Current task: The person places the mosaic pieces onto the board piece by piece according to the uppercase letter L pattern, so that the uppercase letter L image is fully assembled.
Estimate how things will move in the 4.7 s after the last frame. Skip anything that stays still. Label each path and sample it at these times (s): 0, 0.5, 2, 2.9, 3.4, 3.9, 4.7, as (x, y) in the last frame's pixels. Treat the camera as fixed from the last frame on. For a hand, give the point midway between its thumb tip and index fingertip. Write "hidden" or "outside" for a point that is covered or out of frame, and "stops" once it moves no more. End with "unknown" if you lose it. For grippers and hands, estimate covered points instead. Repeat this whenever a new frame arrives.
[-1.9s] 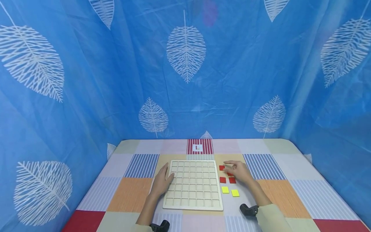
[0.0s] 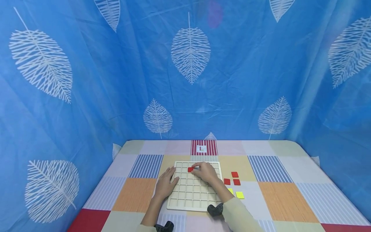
red square mosaic tile: (235, 175) (235, 175) (203, 168) (190, 175) stops
right hand: (192, 170) (208, 166) (205, 169) (191, 176) (191, 176) (206, 172) (229, 183)

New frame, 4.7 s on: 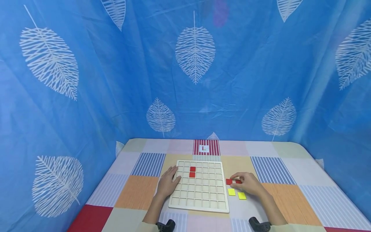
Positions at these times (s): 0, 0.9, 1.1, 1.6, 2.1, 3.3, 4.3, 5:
red square mosaic tile: (229, 182) (207, 176) (200, 179) (192, 180) stops
red square mosaic tile: (238, 182) (238, 182) (238, 182) (238, 182) (238, 182) (239, 182) (195, 184) (191, 187)
right hand: (231, 183) (209, 177) (202, 180) (194, 181) (202, 178) (241, 183) (198, 186) (193, 188)

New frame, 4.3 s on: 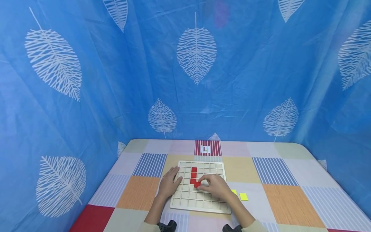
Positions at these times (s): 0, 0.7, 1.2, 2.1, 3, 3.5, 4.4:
yellow square mosaic tile: (234, 192) (234, 192) (234, 192) (233, 193) (217, 184) (199, 188) (200, 188)
right hand: (199, 186) (194, 189) (214, 185) (235, 195) (219, 186) (201, 189) (234, 190)

